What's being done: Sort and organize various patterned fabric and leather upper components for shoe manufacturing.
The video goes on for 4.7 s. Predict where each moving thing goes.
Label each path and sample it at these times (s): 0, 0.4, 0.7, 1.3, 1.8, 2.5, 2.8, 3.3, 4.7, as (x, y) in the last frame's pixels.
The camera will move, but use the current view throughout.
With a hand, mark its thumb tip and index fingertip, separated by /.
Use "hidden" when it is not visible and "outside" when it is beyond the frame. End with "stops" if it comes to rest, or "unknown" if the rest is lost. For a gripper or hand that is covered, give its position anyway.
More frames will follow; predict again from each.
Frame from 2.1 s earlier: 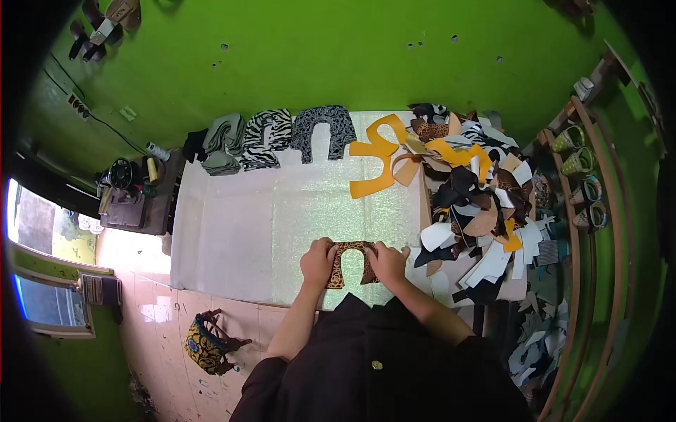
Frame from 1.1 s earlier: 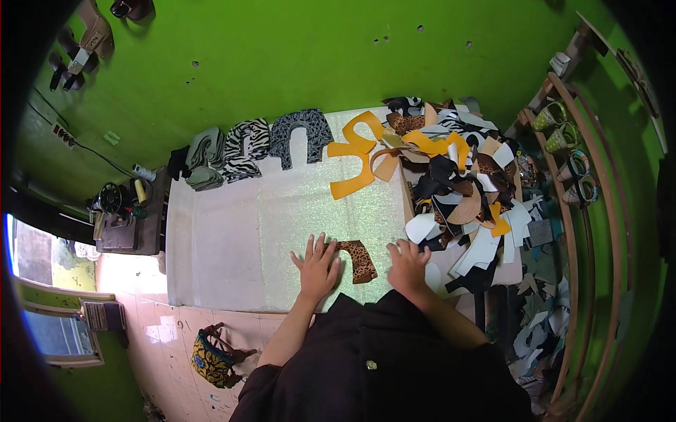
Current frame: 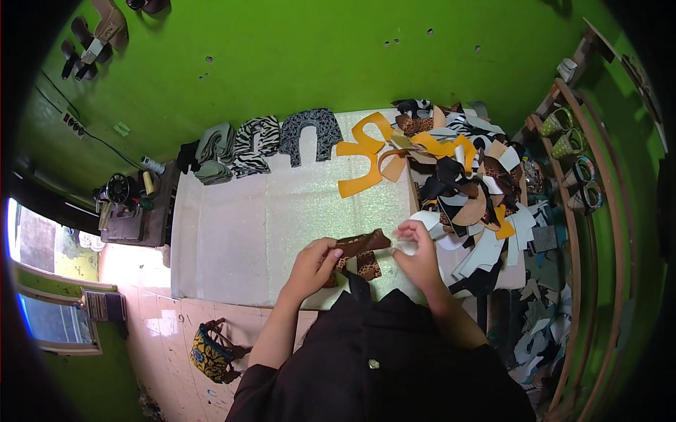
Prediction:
leopard-print U-shaped upper: (359, 245) (348, 237) (347, 230) (345, 245) (344, 247) (355, 247) stops
leopard-print U-shaped upper: (447, 173) (447, 173) (447, 173) (447, 173) (447, 173) (447, 173) (447, 173) (447, 173) (468, 170)
left hand: (338, 250)/(339, 248) (343, 246)/(339, 235) (324, 252)/(319, 254) (324, 255)/(317, 258) (324, 256)/(317, 260) (344, 270)/(336, 248) (350, 254)/(348, 237) (349, 256)/(348, 235) (347, 230)/(350, 231)
right hand: (392, 249)/(400, 227) (352, 244)/(357, 239) (370, 221)/(371, 229) (361, 248)/(371, 251) (360, 252)/(371, 254) (362, 273)/(360, 252) (366, 272)/(367, 253) (418, 244)/(417, 230) (493, 169)/(482, 172)

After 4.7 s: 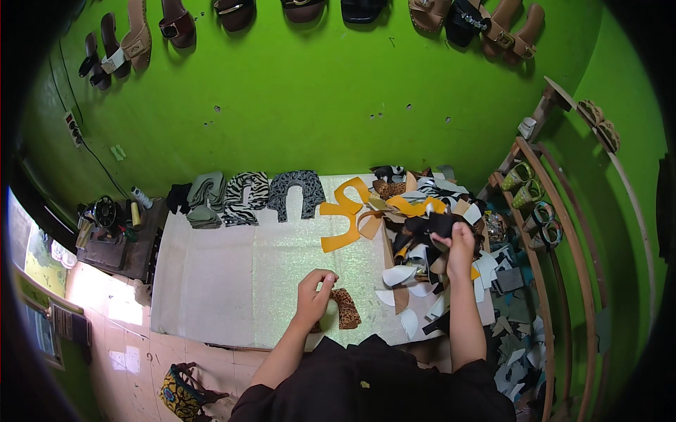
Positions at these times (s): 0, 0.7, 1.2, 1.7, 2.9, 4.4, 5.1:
leopard-print U-shaped upper: (435, 226) (303, 299) (306, 306) (301, 305) (326, 294) stops
leopard-print U-shaped upper: hidden (383, 216) (383, 216) (383, 216) (383, 216) (383, 216) (326, 259)
left hand: (332, 277)/(335, 279) (311, 288)/(321, 285) (307, 309)/(305, 285) (294, 289)/(299, 301) (314, 296)/(308, 288) (326, 305)/(324, 287) (320, 287)/(287, 253)
right hand: (457, 223)/(448, 226) (329, 313)/(327, 303) (322, 307)/(322, 303) (326, 311)/(331, 305) (343, 297)/(344, 298) (335, 304)/(340, 284) (337, 261)/(330, 258)

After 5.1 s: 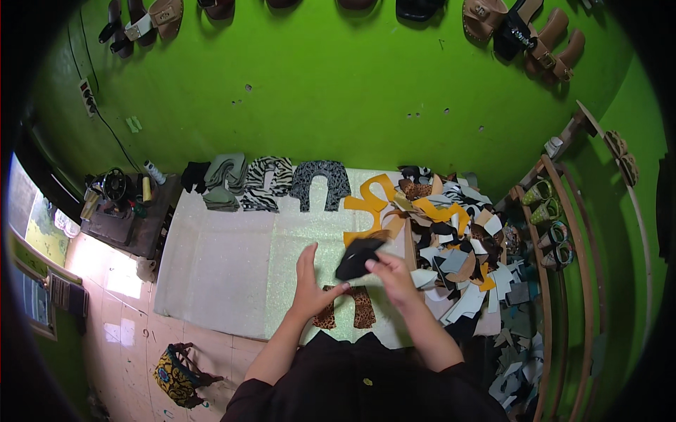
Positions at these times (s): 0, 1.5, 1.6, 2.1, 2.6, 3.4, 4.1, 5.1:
leopard-print U-shaped upper: (359, 257) (340, 279) (338, 282) (340, 284) (339, 284) (363, 302) stops
leopard-print U-shaped upper: hidden hidden hidden hidden hidden hidden (444, 227) (336, 275)
left hand: (346, 283)/(315, 246) (329, 285)/(328, 283) (327, 287)/(326, 282) (329, 305)/(329, 293) (329, 306)/(326, 291) (340, 302)/(338, 283) (316, 274)/(318, 265) (315, 260)/(336, 249)
right hand: (368, 260)/(361, 255) (369, 285)/(367, 289) (368, 286)/(366, 296) (366, 294)/(373, 302) (365, 294)/(373, 294) (397, 260)/(398, 251) (464, 216)/(462, 216) (358, 303)/(374, 271)

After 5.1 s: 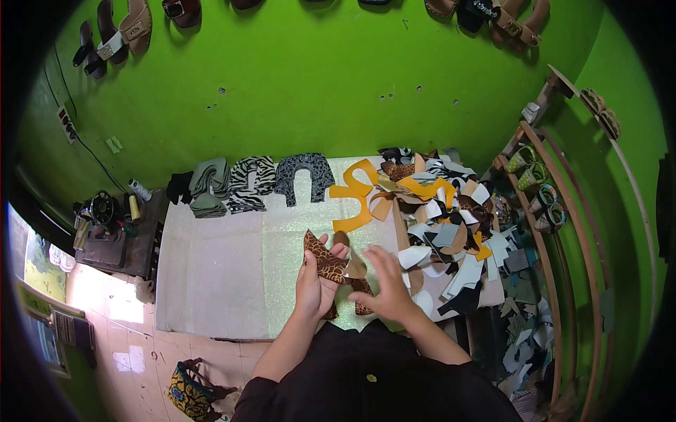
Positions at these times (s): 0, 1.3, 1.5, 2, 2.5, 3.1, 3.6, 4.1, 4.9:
leopard-print U-shaped upper: (328, 262) (314, 282) (291, 282) (312, 292) (303, 263) (347, 256) (341, 282) (341, 280) (354, 278)
white leather piece: hidden (347, 246) (314, 281) (413, 234) hidden hidden hidden hidden hidden
left hand: (305, 250)/(325, 237) (271, 257)/(290, 254) (259, 256)/(275, 251) (264, 258)/(279, 261) (335, 267)/(347, 263) (336, 277)/(340, 270) (337, 294)/(341, 282) (327, 282)/(322, 283) (341, 300)/(338, 281)
right hand: (354, 287)/(365, 252) (375, 254)/(372, 252) (414, 238)/(412, 228) (415, 233)/(409, 238) (348, 288)/(349, 255) (357, 258)/(353, 250) (348, 288)/(343, 276) (356, 278)/(361, 279) (348, 298)/(352, 277)

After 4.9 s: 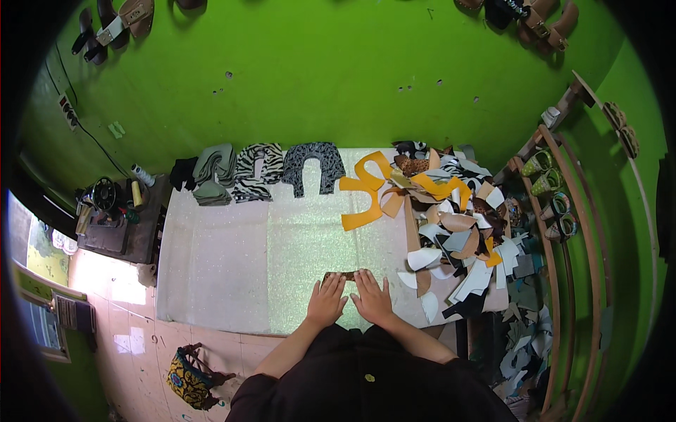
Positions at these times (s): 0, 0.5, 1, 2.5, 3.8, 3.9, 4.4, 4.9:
leopard-print U-shaped upper: hidden hidden (466, 224) (555, 279) (405, 263) (401, 261) (376, 257) (373, 259)
left hand: (346, 297)/(344, 277) (354, 284)/(352, 268) (354, 270)/(355, 255) (363, 283)/(367, 278) (342, 278)/(343, 273) (333, 273)/(334, 271) (326, 268)/(322, 270) (328, 271)/(321, 273)
right hand: (353, 295)/(358, 274) (423, 228)/(419, 214) (426, 228)/(429, 225) (439, 254)/(433, 252) (365, 277)/(362, 271) (367, 284)/(363, 267) (364, 265)/(369, 268) (361, 267)/(366, 267)

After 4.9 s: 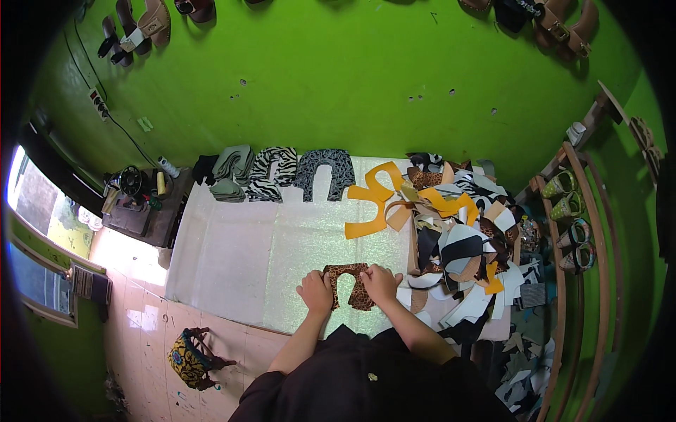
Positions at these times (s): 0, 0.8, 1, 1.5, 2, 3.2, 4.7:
leopard-print U-shaped upper: (346, 270) (366, 303) (366, 303) (366, 303) (366, 303) hidden hidden
leopard-print U-shaped upper: (427, 245) (427, 245) (426, 244) (380, 260) (355, 283) (347, 269) (347, 270)
left hand: (328, 275)/(321, 277) (340, 282)/(335, 264) (348, 274)/(346, 254) (380, 266)/(379, 248) (343, 285)/(348, 281) (328, 277)/(321, 285) (376, 299)/(375, 279)
right hand: (361, 276)/(367, 276) (408, 277)/(410, 259) (432, 256)/(423, 241) (398, 258)/(396, 254) (350, 289)/(349, 270) (368, 273)/(374, 278) (460, 282)/(463, 276)

